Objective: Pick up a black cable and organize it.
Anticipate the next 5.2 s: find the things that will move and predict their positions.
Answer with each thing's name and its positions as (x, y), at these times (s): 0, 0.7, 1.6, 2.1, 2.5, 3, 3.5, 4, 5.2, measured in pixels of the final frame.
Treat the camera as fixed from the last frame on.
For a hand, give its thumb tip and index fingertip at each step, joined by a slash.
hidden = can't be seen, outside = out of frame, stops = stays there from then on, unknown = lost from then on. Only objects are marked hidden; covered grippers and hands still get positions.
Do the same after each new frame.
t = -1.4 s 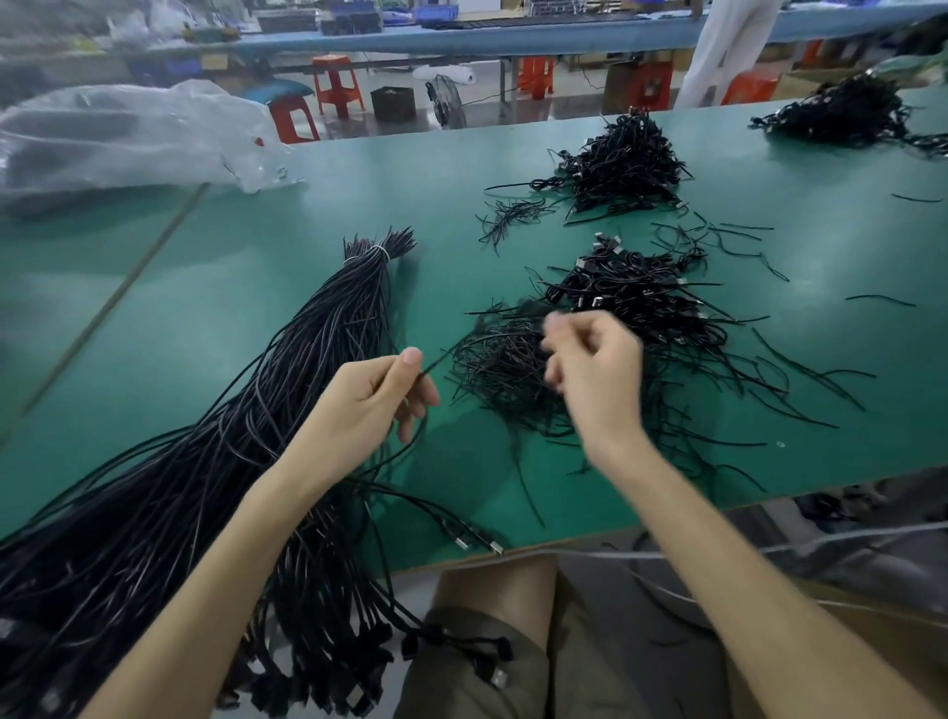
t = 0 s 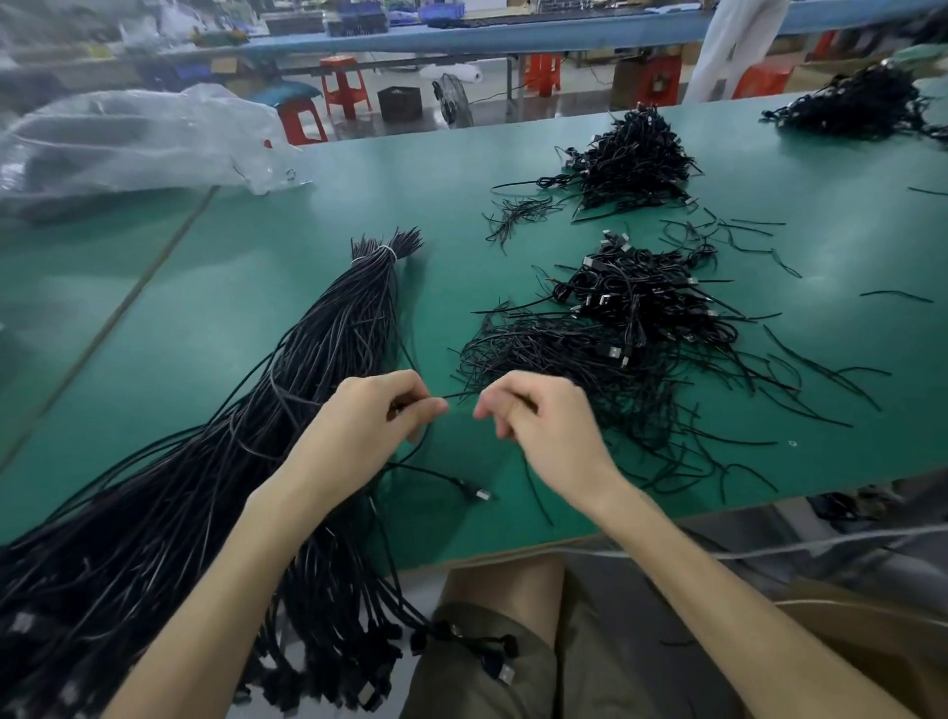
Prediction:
black USB cable: (459, 396) (438, 452) (444, 424) (444, 424) (414, 393) (426, 368) (445, 344) (535, 241) (524, 438)
tied bundle of long black cables: (259, 448) (260, 460) (297, 455) (300, 440) (317, 437) (314, 400) (286, 428) (273, 449) (273, 449)
left hand: (444, 405)/(427, 422) (336, 350)/(337, 334) (274, 391)/(370, 383) (430, 344)/(366, 276) (405, 311)/(384, 288) (383, 232)/(385, 254) (307, 265)/(302, 279) (452, 298)/(460, 310) (384, 270)/(409, 328)
right hand: (486, 393)/(477, 419) (481, 456)/(469, 483) (527, 463)/(449, 393) (430, 409)/(441, 380) (419, 398)/(429, 369) (422, 374)/(418, 399) (453, 354)/(433, 383) (636, 241)/(594, 257) (614, 364)/(580, 391)

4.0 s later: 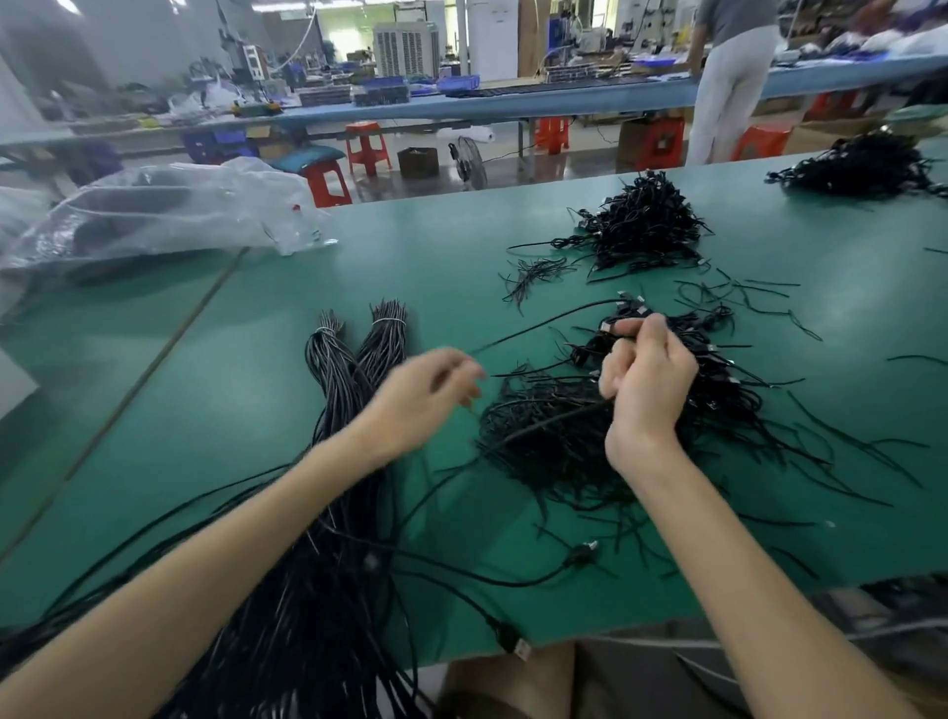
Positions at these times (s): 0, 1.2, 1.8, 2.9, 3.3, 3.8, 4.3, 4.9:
black USB cable: (555, 317) (548, 521) (528, 432) (475, 452) (492, 478) (475, 463) (480, 445) (504, 473)
left hand: (473, 371)/(481, 382) (410, 353)/(435, 415) (496, 419)/(525, 403) (450, 381)/(516, 374) (521, 477)/(497, 525) (466, 399)/(503, 432) (474, 397)/(479, 455) (543, 460)/(550, 505)
right hand: (656, 319)/(615, 334) (638, 440)/(604, 467) (575, 444)/(542, 440) (547, 461)/(569, 498) (585, 424)/(606, 466) (532, 464)/(536, 495) (505, 519)/(527, 450) (496, 533)/(506, 434)

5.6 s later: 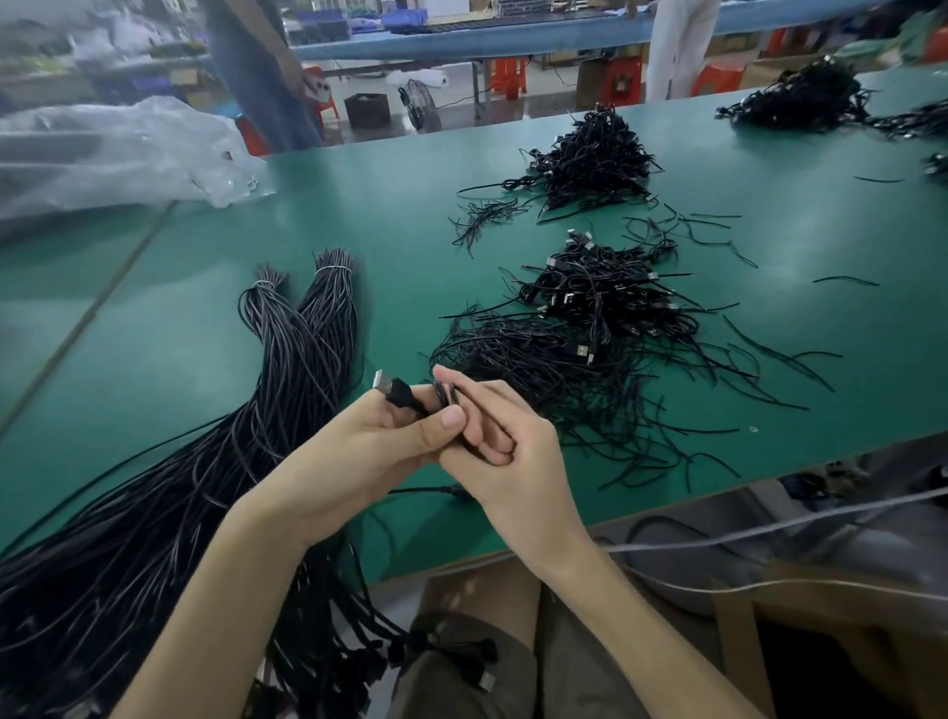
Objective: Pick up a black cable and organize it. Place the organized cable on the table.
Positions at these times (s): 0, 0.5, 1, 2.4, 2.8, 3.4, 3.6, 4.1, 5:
black USB cable: (441, 400) (483, 389) (471, 413) (460, 436) (474, 425) (503, 395) (501, 396) (498, 399) (510, 394)
black twist tie: hidden hidden hidden hidden hidden hidden hidden (459, 342) (496, 414)
left hand: (464, 410)/(483, 436) (465, 393)/(481, 400) (462, 410)/(473, 413) (455, 412)/(441, 442) (470, 386)/(454, 427) (442, 333)/(440, 327) (471, 343)/(462, 345) (459, 343)/(461, 348) (480, 414)/(484, 427)
right hand: (441, 437)/(440, 368) (456, 405)/(475, 344) (451, 432)/(452, 380) (474, 464)/(472, 427) (484, 439)/(487, 447) (513, 420)/(517, 440) (512, 420)/(517, 441) (510, 421)/(518, 442) (515, 405)/(512, 425)

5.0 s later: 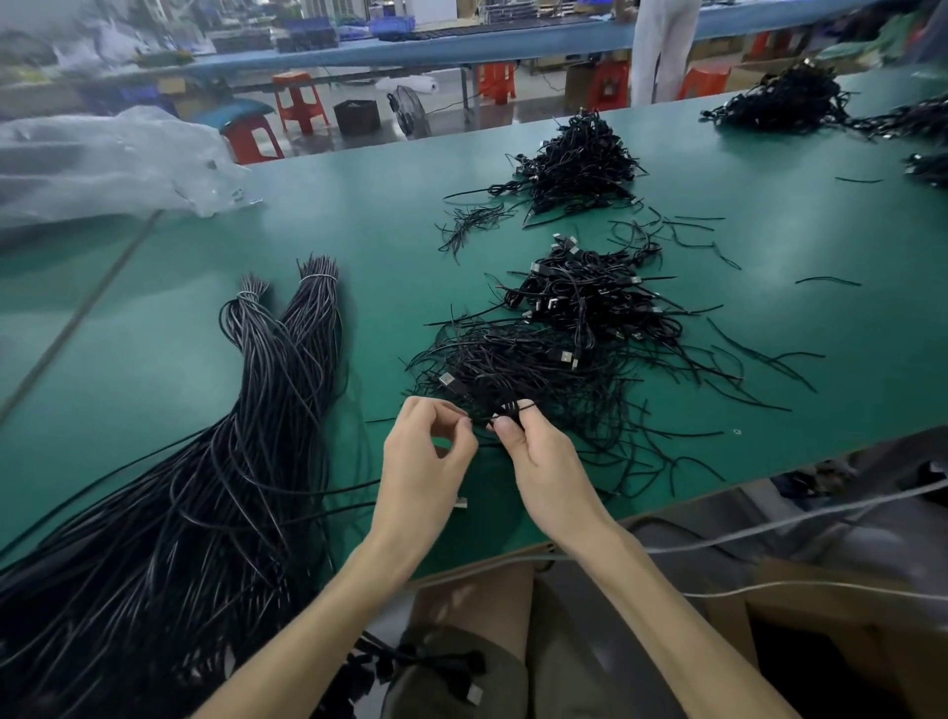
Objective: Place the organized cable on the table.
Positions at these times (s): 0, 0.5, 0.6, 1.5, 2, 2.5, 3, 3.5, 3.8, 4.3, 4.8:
black USB cable: (492, 403) (503, 397) (511, 396) (492, 423) (483, 425) (493, 408) (490, 405) (502, 414) (501, 416) (508, 463) (501, 459)
black twist tie: (477, 424) (495, 424) (504, 424) (495, 439) (489, 440) (490, 437) (491, 434) (492, 430) (497, 437) (507, 450) (490, 455)
left hand: (462, 423)/(465, 438) (487, 426)/(512, 382) (497, 433)/(522, 377) (499, 445)/(514, 412) (492, 446)/(498, 437) (474, 425)/(510, 417) (474, 410)/(476, 428) (484, 421)/(483, 452) (481, 424)/(475, 444) (494, 458)/(498, 463) (472, 428)/(468, 448)
right hand: (496, 414)/(494, 434) (508, 410)/(481, 421) (511, 410)/(479, 422) (497, 416)/(493, 462) (492, 419)/(490, 473) (505, 401)/(500, 459) (494, 417)/(494, 462) (499, 424)/(498, 404) (526, 409)/(524, 430) (508, 414)/(513, 437) (505, 442)/(493, 437)

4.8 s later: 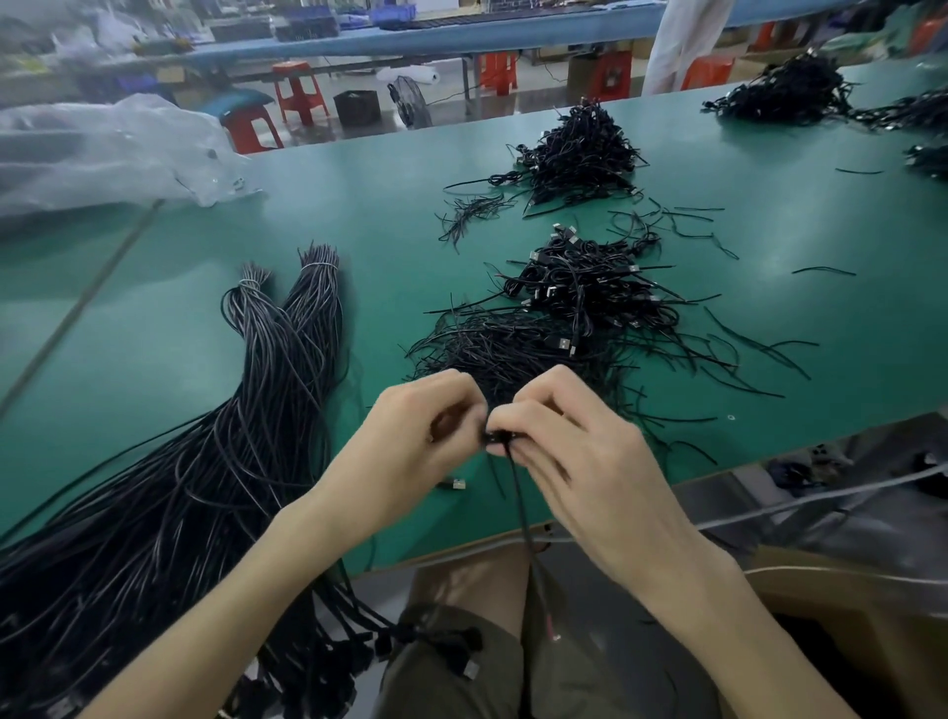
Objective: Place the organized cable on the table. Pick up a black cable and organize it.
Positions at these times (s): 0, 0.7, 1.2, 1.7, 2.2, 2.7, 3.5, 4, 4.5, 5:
black USB cable: (502, 440) (515, 453) (512, 436) (516, 416) (516, 367) hidden hidden hidden hidden hidden
black USB cable: hidden hidden hidden hidden hidden hidden hidden (321, 374) (448, 381) (519, 358)
tied bundle of long black cables: (231, 458) (231, 458) (231, 458) (231, 458) (231, 458) (204, 469) (195, 481) (188, 477) (197, 478) (204, 471)
black twist tie: (492, 437) (505, 424) (508, 420) hidden hidden hidden hidden hidden hidden hidden
left hand: (474, 412)/(470, 431) (487, 413)/(480, 422) (485, 399)/(474, 412) (521, 429)/(505, 471) (421, 405)/(437, 413) (325, 379)/(286, 362) (300, 366)/(278, 317) (302, 367)/(280, 315) (306, 361)/(268, 321) (426, 425)/(426, 455)
right hand: (506, 423)/(495, 419) (511, 427)/(487, 431) (505, 441)/(528, 429) (546, 411)/(521, 385) (533, 379)/(519, 349) (469, 391)/(472, 356) (354, 398)/(361, 386) (318, 359)/(318, 372) (441, 357)/(440, 366) (633, 282)/(624, 283)

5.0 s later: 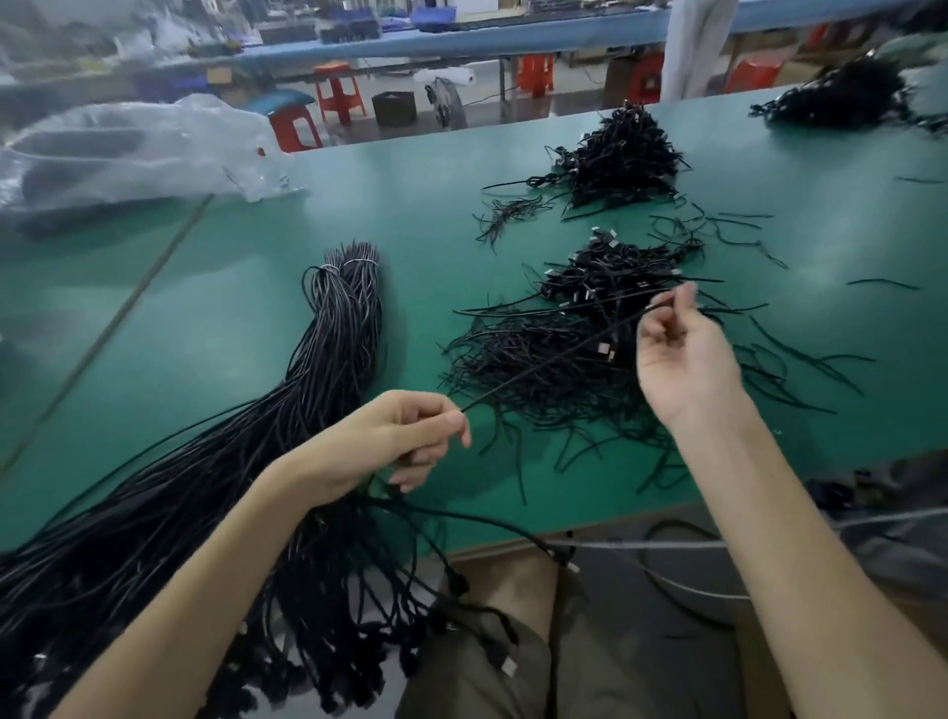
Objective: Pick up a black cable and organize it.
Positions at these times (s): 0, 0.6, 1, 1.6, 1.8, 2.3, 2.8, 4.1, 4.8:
black USB cable: (555, 357) (491, 350) (490, 420) (469, 449) (473, 443) (452, 388) (448, 400) (444, 397) (470, 403)
left hand: (462, 418)/(461, 448) (357, 321)/(385, 307) (364, 309)/(363, 340) (391, 383)/(462, 476) (503, 522)/(480, 571) (422, 314)/(520, 322) (495, 411)/(494, 431) (448, 343)/(496, 333) (508, 388)/(528, 415)
right hand: (675, 286)/(665, 286) (629, 361)/(619, 373) (608, 388)/(637, 352) (525, 446)/(523, 474) (514, 410)/(534, 447) (469, 413)/(493, 474) (479, 368)/(510, 428) (468, 413)/(482, 465) (467, 442)/(461, 393)

